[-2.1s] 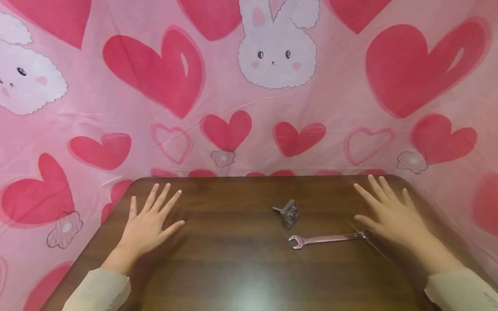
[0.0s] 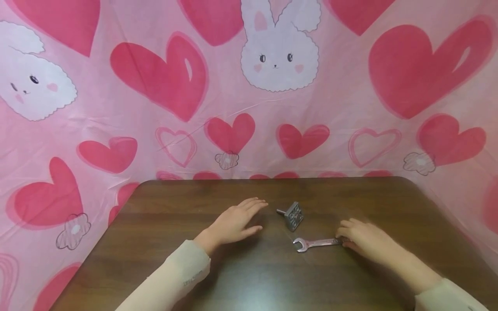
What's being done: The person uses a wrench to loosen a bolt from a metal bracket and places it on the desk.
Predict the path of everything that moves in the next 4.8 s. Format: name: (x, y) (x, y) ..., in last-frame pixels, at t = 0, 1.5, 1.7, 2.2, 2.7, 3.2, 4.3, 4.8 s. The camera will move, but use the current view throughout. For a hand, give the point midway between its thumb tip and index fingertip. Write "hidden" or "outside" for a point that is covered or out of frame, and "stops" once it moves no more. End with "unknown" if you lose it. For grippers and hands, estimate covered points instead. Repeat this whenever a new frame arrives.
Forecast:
silver open-end wrench: (330, 242) (333, 245) (333, 244) (333, 247) (328, 243) (319, 232) (291, 224) (287, 223)
gray metal bracket with bolt: (293, 216) (295, 216) (295, 217) (289, 221) (277, 224) (264, 220) (255, 217) (254, 216)
left hand: (265, 218) (297, 215) (297, 216) (293, 224) (280, 227) (265, 223) (257, 221) (256, 220)
right hand: (343, 246) (347, 251) (345, 251) (344, 253) (341, 247) (330, 238) (300, 231) (295, 233)

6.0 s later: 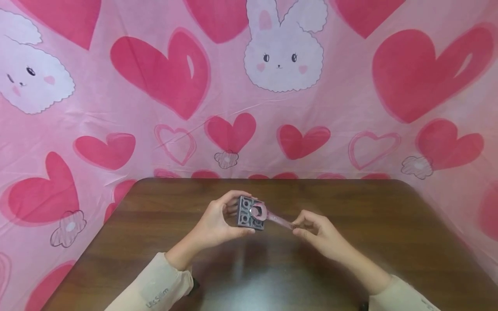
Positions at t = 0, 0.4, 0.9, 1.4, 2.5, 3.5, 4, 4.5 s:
silver open-end wrench: (285, 223) (284, 224) (286, 232) (291, 233) (281, 213) (285, 221) (287, 230) (296, 212)
gray metal bracket with bolt: (251, 213) (251, 215) (254, 243) (257, 253) (248, 201) (255, 224) (265, 257) (259, 223)
left hand: (253, 217) (253, 219) (258, 247) (260, 258) (250, 204) (258, 228) (269, 261) (261, 227)
right hand: (294, 232) (291, 232) (293, 236) (298, 233) (290, 226) (291, 225) (292, 228) (303, 214)

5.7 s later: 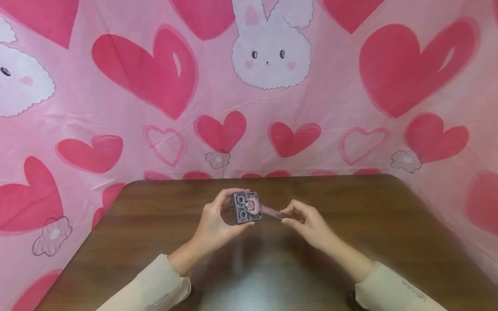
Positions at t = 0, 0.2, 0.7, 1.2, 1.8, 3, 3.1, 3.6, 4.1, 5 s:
silver open-end wrench: (276, 213) (279, 217) (280, 226) (289, 212) (275, 209) (275, 220) (277, 222) (281, 228) (286, 217) (271, 211)
gray metal bracket with bolt: (247, 207) (250, 220) (254, 252) (249, 224) (239, 201) (246, 217) (247, 224) (253, 247) (249, 232) (240, 199)
left hand: (249, 210) (252, 224) (258, 255) (251, 229) (241, 204) (248, 221) (250, 229) (255, 253) (252, 237) (242, 200)
right hand: (282, 221) (284, 221) (284, 227) (295, 213) (283, 218) (279, 226) (281, 227) (283, 231) (291, 219) (279, 219)

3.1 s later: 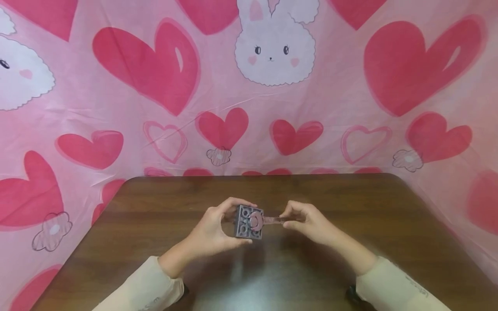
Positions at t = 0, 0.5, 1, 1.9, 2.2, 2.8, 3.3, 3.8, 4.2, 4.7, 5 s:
silver open-end wrench: (279, 220) (282, 226) (288, 215) (273, 209) (270, 209) (273, 215) (280, 224) (281, 228) (282, 224) (286, 212) (278, 210)
gray metal bracket with bolt: (249, 222) (254, 245) (251, 230) (241, 196) (240, 196) (245, 205) (251, 228) (252, 244) (253, 243) (248, 210) (245, 201)
left hand: (252, 226) (257, 250) (254, 235) (244, 198) (242, 197) (247, 207) (253, 233) (255, 250) (256, 247) (250, 215) (247, 204)
right hand: (282, 225) (284, 229) (293, 217) (281, 217) (277, 218) (279, 221) (284, 227) (284, 229) (286, 225) (292, 217) (285, 217)

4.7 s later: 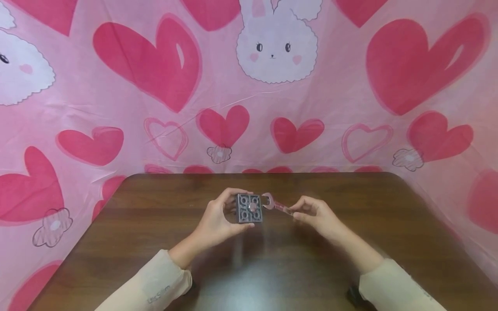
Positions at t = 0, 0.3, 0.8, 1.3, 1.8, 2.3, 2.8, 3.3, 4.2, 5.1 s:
silver open-end wrench: (286, 210) (279, 208) (269, 211) (272, 215) (280, 217) (283, 216) (288, 201) (275, 204) (263, 212) (277, 215)
gray metal bracket with bolt: (249, 208) (246, 199) (243, 195) (245, 205) (253, 225) (258, 236) (246, 206) (237, 192) (237, 192) (249, 223)
left hand: (251, 212) (248, 202) (244, 196) (248, 207) (256, 229) (261, 240) (247, 209) (238, 193) (239, 192) (251, 228)
right hand: (293, 215) (286, 215) (276, 220) (278, 221) (283, 219) (287, 217) (293, 209) (281, 214) (267, 221) (279, 218)

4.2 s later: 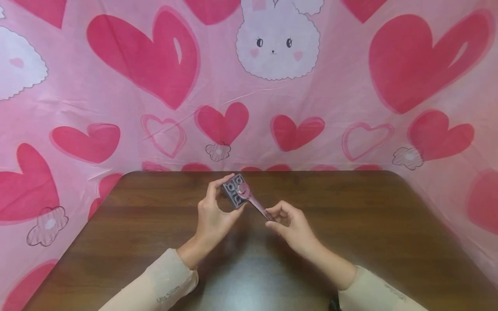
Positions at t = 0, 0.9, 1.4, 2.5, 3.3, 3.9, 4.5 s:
silver open-end wrench: (263, 212) (277, 215) (278, 216) (272, 206) (267, 211) (277, 219) (279, 226)
gray metal bracket with bolt: (237, 191) (248, 223) (251, 235) (236, 193) (240, 196) (249, 226) (254, 252)
left hand: (238, 192) (250, 228) (253, 241) (239, 194) (243, 197) (252, 232) (256, 256)
right hand: (266, 221) (279, 217) (280, 218) (277, 215) (272, 220) (280, 223) (279, 227)

